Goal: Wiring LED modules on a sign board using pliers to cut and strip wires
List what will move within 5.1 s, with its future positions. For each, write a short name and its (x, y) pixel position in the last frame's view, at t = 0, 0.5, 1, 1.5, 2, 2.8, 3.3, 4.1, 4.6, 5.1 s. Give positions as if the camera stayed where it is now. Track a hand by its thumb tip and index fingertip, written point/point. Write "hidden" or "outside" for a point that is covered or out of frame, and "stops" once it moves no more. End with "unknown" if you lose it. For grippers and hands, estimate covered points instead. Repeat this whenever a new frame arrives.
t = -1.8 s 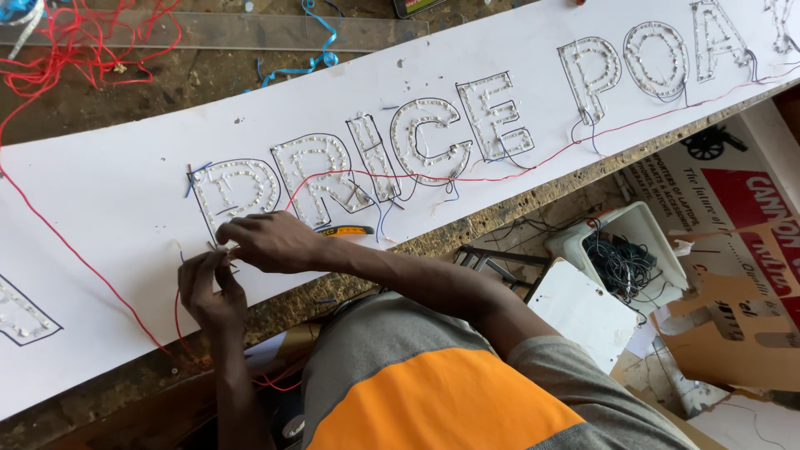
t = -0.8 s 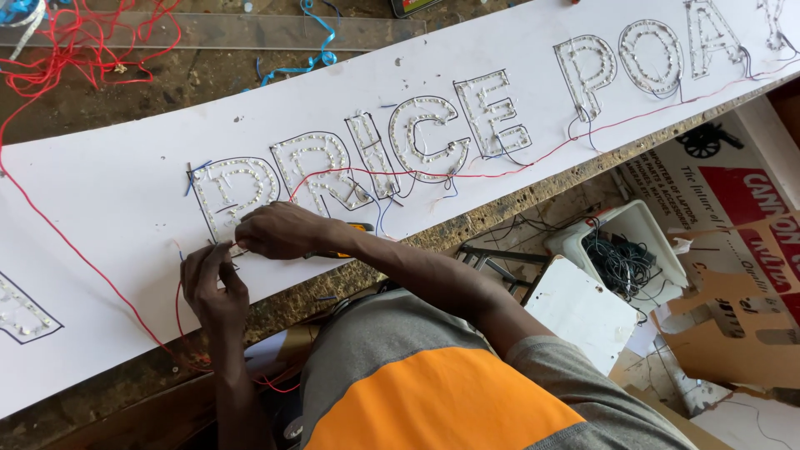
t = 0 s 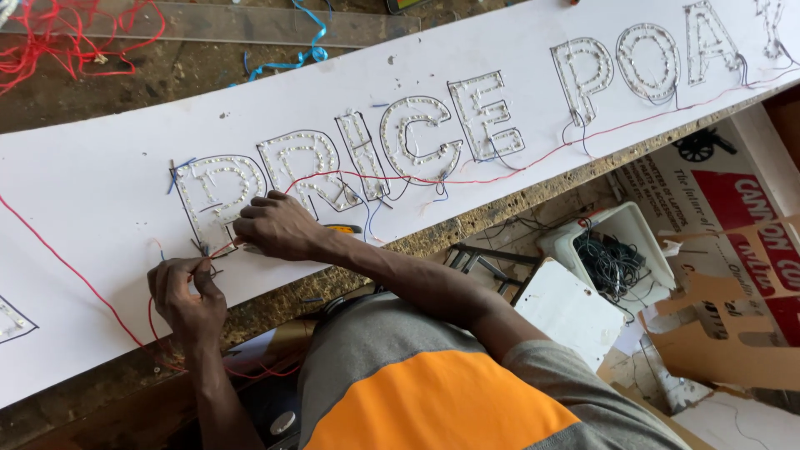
orange and black combination pliers: (332, 230) (332, 230) (332, 230) (332, 230) (332, 230) (178, 343) outside outside outside (202, 323)
long red wire: (222, 249) (223, 237) (220, 239) (215, 243) (211, 245) (143, 349) (140, 349) (81, 392) (122, 370) (142, 366)
left hand: (202, 258)/(204, 261) (194, 257)/(189, 251) (187, 262)/(189, 263) (189, 262)/(191, 267) (189, 269)/(192, 266) (142, 332)/(137, 307) (174, 355)/(181, 355) outside (138, 350)/(162, 311) (26, 362)/outside
right hand: (242, 246)/(247, 233) (259, 223)/(251, 224) (264, 219)/(256, 220) (268, 209)/(255, 210) (288, 214)/(267, 194) (312, 270)/(304, 238) (258, 338)/(240, 314) (190, 393)/(179, 374) (154, 237)/(143, 202) (312, 254)/(308, 216)

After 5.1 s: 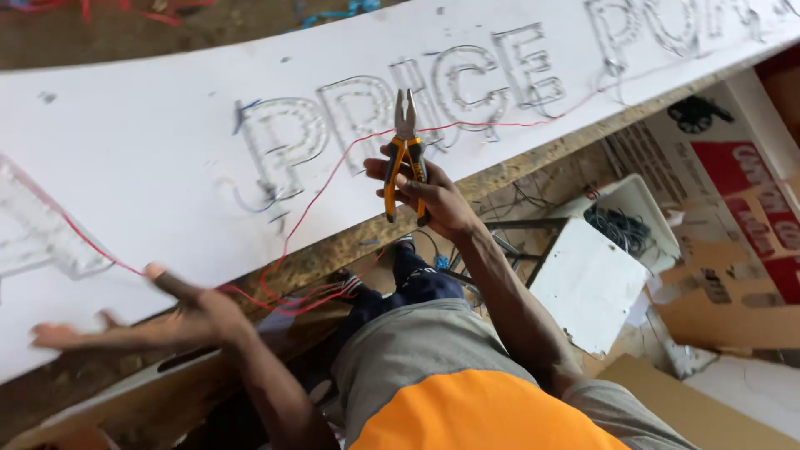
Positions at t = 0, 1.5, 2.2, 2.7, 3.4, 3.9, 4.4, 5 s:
orange and black combination pliers: (405, 148) (627, 171) (627, 320) (685, 376) outside outside outside outside
long red wire: (285, 247) (699, 139) stops
left hand: (146, 270)/(44, 344) (569, 142)/(571, 149) (623, 268)/(617, 273) (663, 322)/(659, 322) (773, 414)/(765, 414) outside outside outside
right hand: (397, 178)/(383, 149) (616, 161)/(605, 165) (605, 308)/(623, 298) (674, 370)/(681, 351) outside/(779, 430) outside outside outside

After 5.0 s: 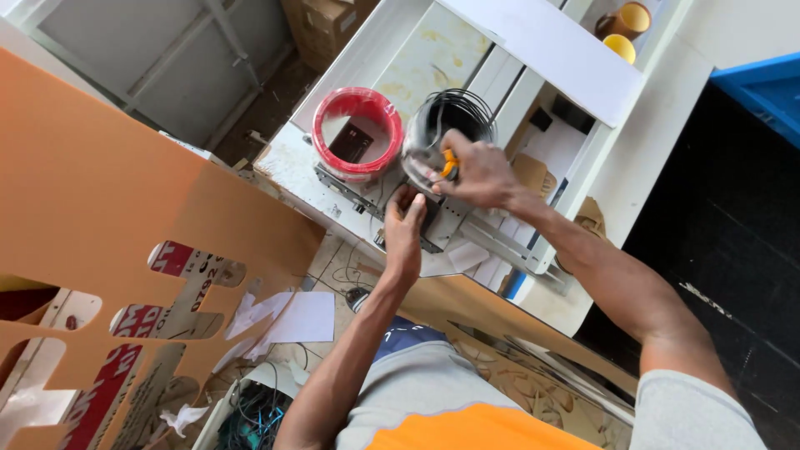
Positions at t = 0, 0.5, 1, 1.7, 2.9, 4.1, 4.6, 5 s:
orange and black combination pliers: (444, 162) (432, 172) outside outside outside outside outside outside
coil of black wire: (448, 135) (388, 167) outside outside outside outside outside outside
left hand: (422, 194)/(405, 185) (402, 211)/(410, 189) outside/(219, 421) outside outside outside outside outside
right hand: (428, 191)/(443, 156) (405, 228)/(405, 137) outside outside outside outside outside outside

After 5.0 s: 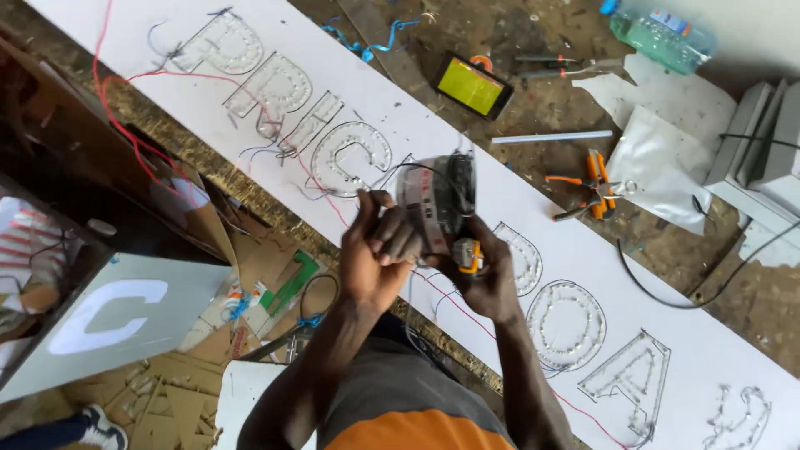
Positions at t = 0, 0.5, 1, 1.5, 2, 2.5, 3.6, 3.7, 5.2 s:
orange and black combination pliers: (469, 256) (334, 138) outside (287, 84) (328, 141) (352, 177) (324, 180) (339, 193) (448, 249)
coil of black wire: (438, 200) (338, 92) outside stops
left hand: (360, 194)/(385, 201) (248, 84)/(261, 73) (268, 36)/(277, 22) (285, 13)/(301, 7) (291, 89)/(320, 101) (324, 44)/(321, 46) (304, 103)/(307, 112) (289, 80)/(277, 79) (233, 9)/(246, 17)
right hand: (429, 261)/(447, 238) (317, 146)/(326, 111) outside (243, 68)/(274, 79) (304, 134)/(331, 124) (329, 162)/(347, 147) (314, 173)/(322, 176) (325, 179)/(332, 185) (429, 246)/(430, 248)

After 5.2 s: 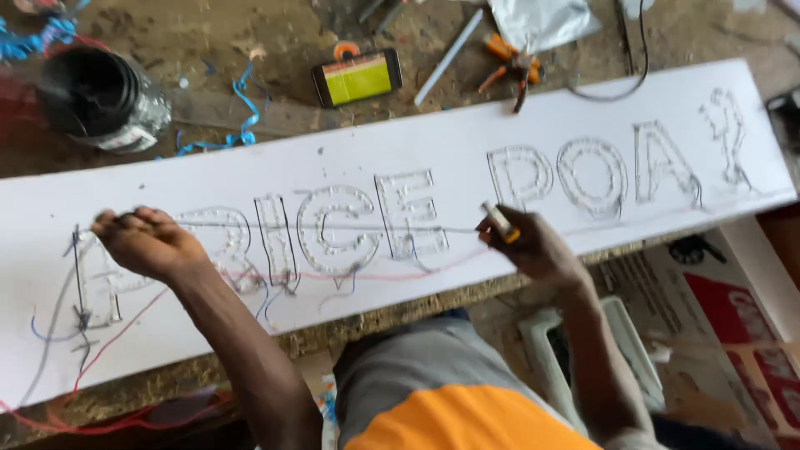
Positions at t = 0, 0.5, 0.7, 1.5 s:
orange and black combination pliers: (500, 222) (440, 223) (467, 235) (544, 194)
left hand: (92, 229)/(113, 223) (383, 201)/(398, 186) (338, 217)/(327, 225) (383, 207)/(369, 203)
right hand: (486, 235)/(485, 235) (420, 237)/(423, 232) (446, 251)/(444, 246) (517, 209)/(516, 207)

